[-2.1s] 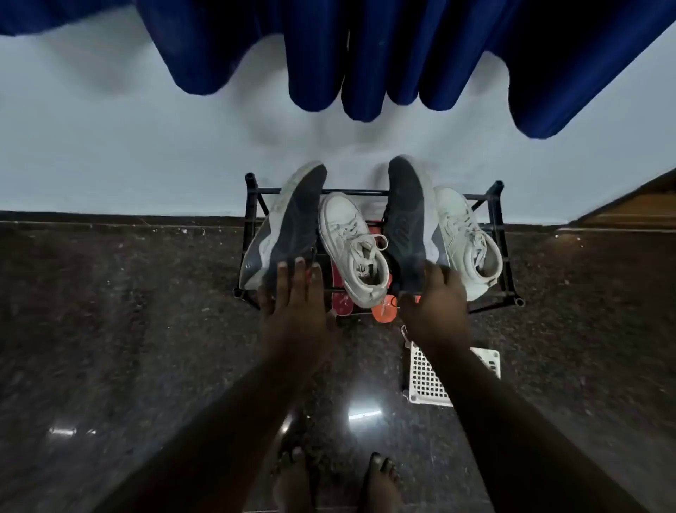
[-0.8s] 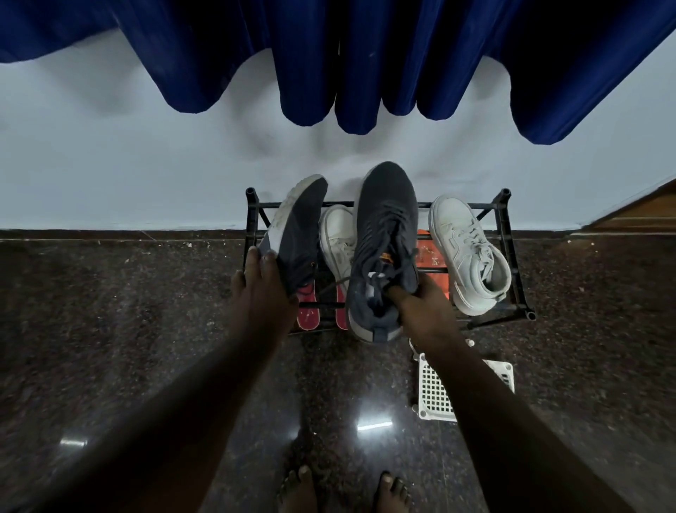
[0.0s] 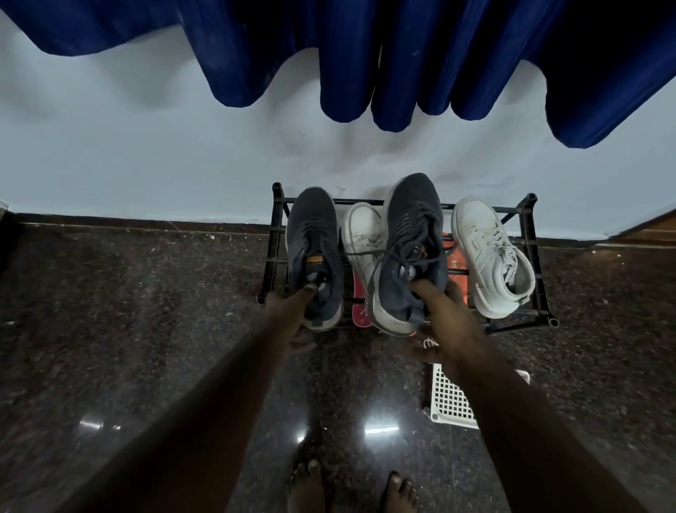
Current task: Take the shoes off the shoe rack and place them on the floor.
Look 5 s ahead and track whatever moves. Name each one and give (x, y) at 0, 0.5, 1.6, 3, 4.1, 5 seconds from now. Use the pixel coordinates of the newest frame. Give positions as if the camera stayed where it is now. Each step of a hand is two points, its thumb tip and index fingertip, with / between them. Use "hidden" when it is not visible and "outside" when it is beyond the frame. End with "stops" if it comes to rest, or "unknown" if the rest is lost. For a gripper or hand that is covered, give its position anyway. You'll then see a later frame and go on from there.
dark grey sneaker: (315, 254) (293, 266) (280, 409) (295, 373) stops
dark grey sneaker: (408, 254) (367, 252) (315, 410) (323, 384) hidden (333, 379)
white sneaker: (362, 241) (362, 241) (362, 241) (362, 241) (381, 262) (381, 359)
white sneaker: (493, 257) (493, 257) hidden hidden (494, 258) (438, 365)
left hand: (314, 286)/(300, 298) (288, 329)/(294, 315) (275, 457)/(279, 447) (287, 433)/(268, 410) (397, 285)/(383, 303) (381, 418)/(371, 396)
right hand: (409, 284)/(415, 275) (367, 339)/(393, 282) (314, 460)/(327, 426) (331, 430)/(348, 401) (514, 284)/(510, 299) (449, 428)/(461, 411)

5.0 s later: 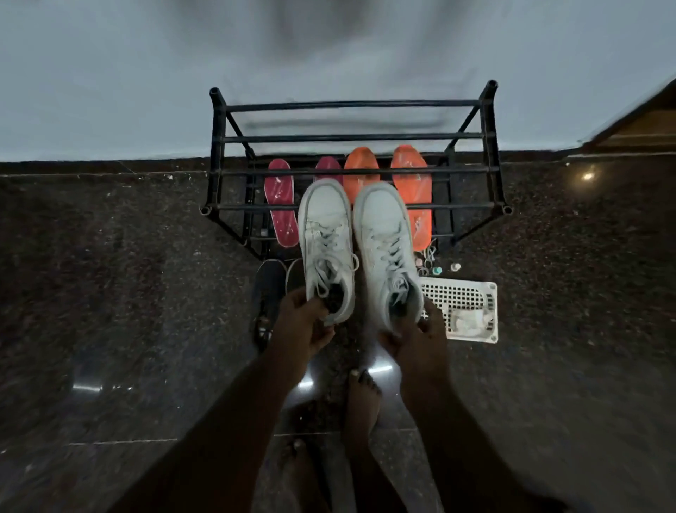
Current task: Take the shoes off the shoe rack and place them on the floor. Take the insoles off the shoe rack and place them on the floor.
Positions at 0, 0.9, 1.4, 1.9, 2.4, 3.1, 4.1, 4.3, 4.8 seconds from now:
white sneaker: (326, 250) (340, 312) (336, 295) (337, 303) stops
white sneaker: (388, 254) (371, 315) (365, 298) (365, 310) stops
pink insole: (281, 202) (281, 202) (281, 202) (281, 202) (281, 202) (284, 211) (300, 256) (310, 301) (326, 399)
pink insole: (328, 169) (328, 169) (328, 169) (328, 169) (328, 169) (327, 195) (331, 247) (339, 295) (351, 397)
left hand: (329, 306)/(324, 294) (340, 339)/(340, 339) (344, 328)/(330, 319) (310, 297)/(311, 292) (290, 246)/(292, 242) (288, 252)/(290, 248) (306, 302)/(307, 298) (316, 349)/(317, 345) (329, 446)/(330, 440)
right hand: (397, 309)/(410, 294) (370, 346)/(377, 338) (362, 331)/(368, 319) (344, 283)/(343, 282) (331, 242)/(334, 239) (330, 241)/(330, 236) (346, 292)/(345, 280) (353, 342)/(354, 329) (364, 437)/(363, 425)

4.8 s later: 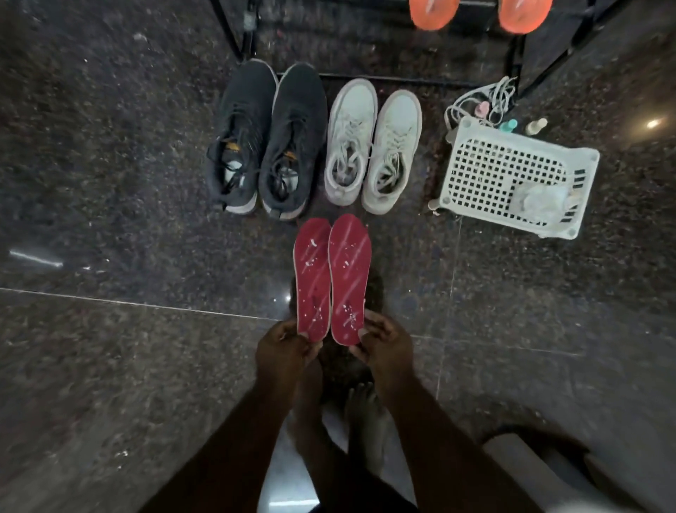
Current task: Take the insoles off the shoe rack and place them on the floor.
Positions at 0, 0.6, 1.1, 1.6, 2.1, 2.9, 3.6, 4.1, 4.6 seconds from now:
pink insole: (313, 278) (312, 264) stops
orange insole: (433, 13) (433, 13) (433, 13) (433, 13) (433, 13) outside (384, 252) (382, 271) (378, 283)
orange insole: (524, 15) (524, 15) (524, 15) (524, 15) (524, 15) outside (420, 264) (425, 291) (424, 328)
left hand: (309, 334)/(311, 325) (300, 282)/(304, 284) (351, 194)/(349, 178) (372, 280)/(368, 256) (422, 82)/(423, 92) (418, 95)/(420, 61) (373, 340)/(371, 311) (372, 349)/(365, 319) (370, 350)/(360, 317)
right hand: (360, 329)/(361, 315) (358, 282)/(364, 294) (360, 183)/(371, 197) (472, 275)/(469, 256) (510, 93)/(511, 91) (497, 107)/(511, 88) (422, 335)/(426, 319) (429, 349)/(431, 345) (433, 375)/(437, 353)

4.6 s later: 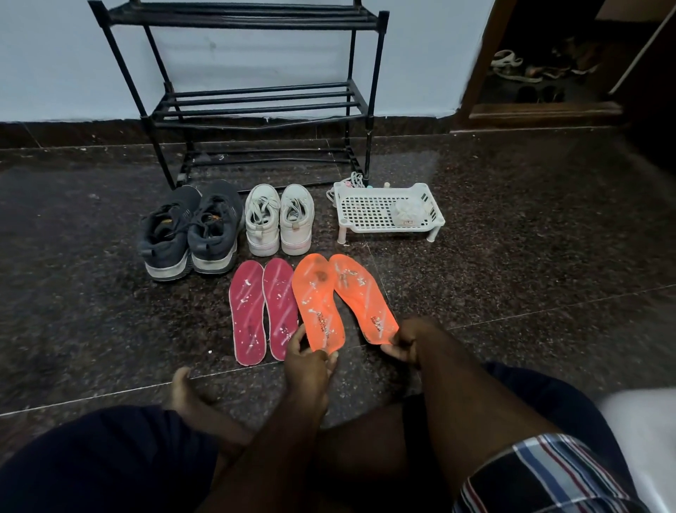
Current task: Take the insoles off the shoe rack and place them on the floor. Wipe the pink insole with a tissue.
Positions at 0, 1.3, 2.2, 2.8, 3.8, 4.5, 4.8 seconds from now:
white plastic basket: (388, 208) (388, 208) (388, 208) (388, 208) (388, 208) (393, 213) (412, 234)
left hand: (327, 356)/(305, 326) (256, 322)/(257, 312) (225, 316)/(223, 313) (232, 306)/(211, 302) (264, 297)/(267, 290) (292, 289)/(299, 282) (297, 293)/(304, 286)
right hand: (395, 340)/(392, 327) (321, 314)/(318, 301) (265, 268)/(274, 259) (285, 284)/(306, 268) (365, 242)/(364, 232) (389, 232)/(387, 230) (391, 249)/(392, 246)

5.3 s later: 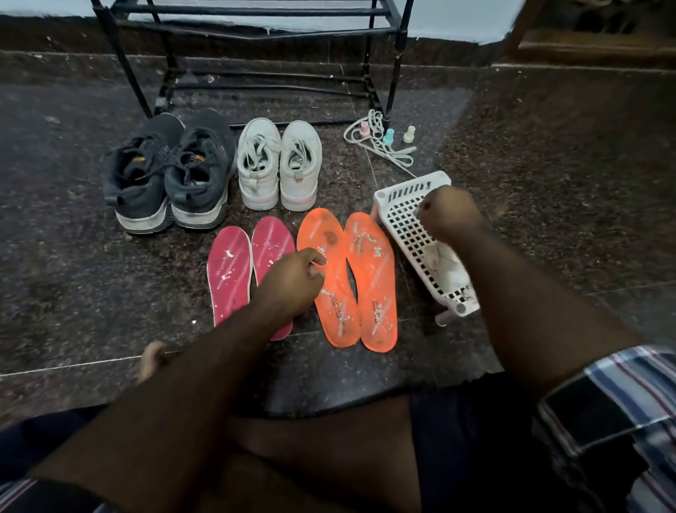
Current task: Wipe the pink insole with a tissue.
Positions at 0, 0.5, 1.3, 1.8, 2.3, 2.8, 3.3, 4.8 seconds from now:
white plastic basket: (433, 243) (448, 245) stops
crumpled white tissue: (447, 264) (450, 261) (460, 253) (457, 252) (454, 247) (453, 241) (453, 257) (464, 252)
left hand: (314, 272)/(326, 263) (321, 277)/(331, 266) (321, 273)/(330, 263) (320, 275)/(329, 264) (319, 274)/(326, 264) (315, 274)/(324, 264) (316, 274)/(325, 265) (420, 276)/(417, 269)
right hand: (422, 212)/(429, 214) (451, 239)/(456, 241) (479, 233)/(466, 222) (468, 230)/(459, 219) (456, 224)/(451, 219) (448, 224)/(449, 215) (445, 251)/(447, 244) (496, 223)/(499, 223)

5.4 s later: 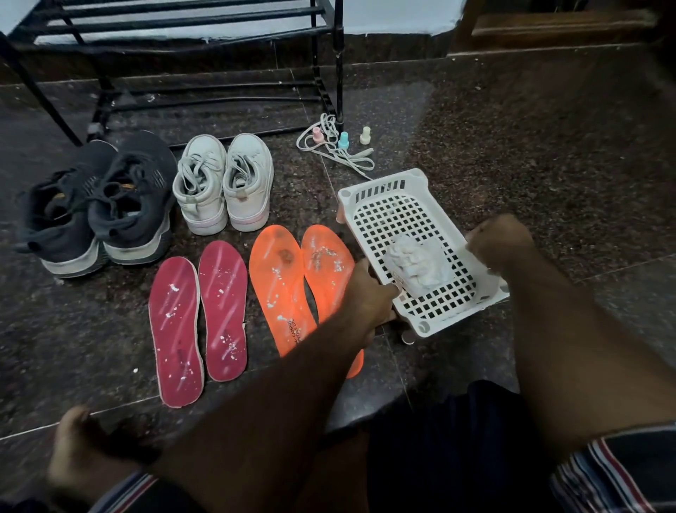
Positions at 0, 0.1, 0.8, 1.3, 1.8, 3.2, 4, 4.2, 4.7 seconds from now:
pink insole: (175, 330) (175, 330) (175, 330) (175, 330) (175, 330) (182, 307) (222, 307) (218, 302) (216, 296)
white plastic basket: (420, 251) (426, 248) (394, 224) (385, 227) stops
crumpled white tissue: (417, 263) (417, 263) (417, 263) (346, 238) (241, 262) (232, 270) (233, 266) (217, 256) (213, 232)
left hand: (397, 289)/(390, 262) (400, 286)/(393, 258) (363, 261)/(360, 248) (271, 309)/(272, 297) (151, 328)/(149, 334) (156, 302)/(166, 290) (164, 257)/(232, 264) (169, 252)/(233, 257) (161, 248)/(227, 250)
right hand: (478, 241)/(479, 242) (481, 243)/(480, 243) (433, 216)/(437, 220) (352, 238)/(337, 217) (258, 257)/(254, 252) (249, 268)/(245, 253) (249, 261)/(246, 244) (237, 267)/(228, 247) (241, 234)/(243, 229)

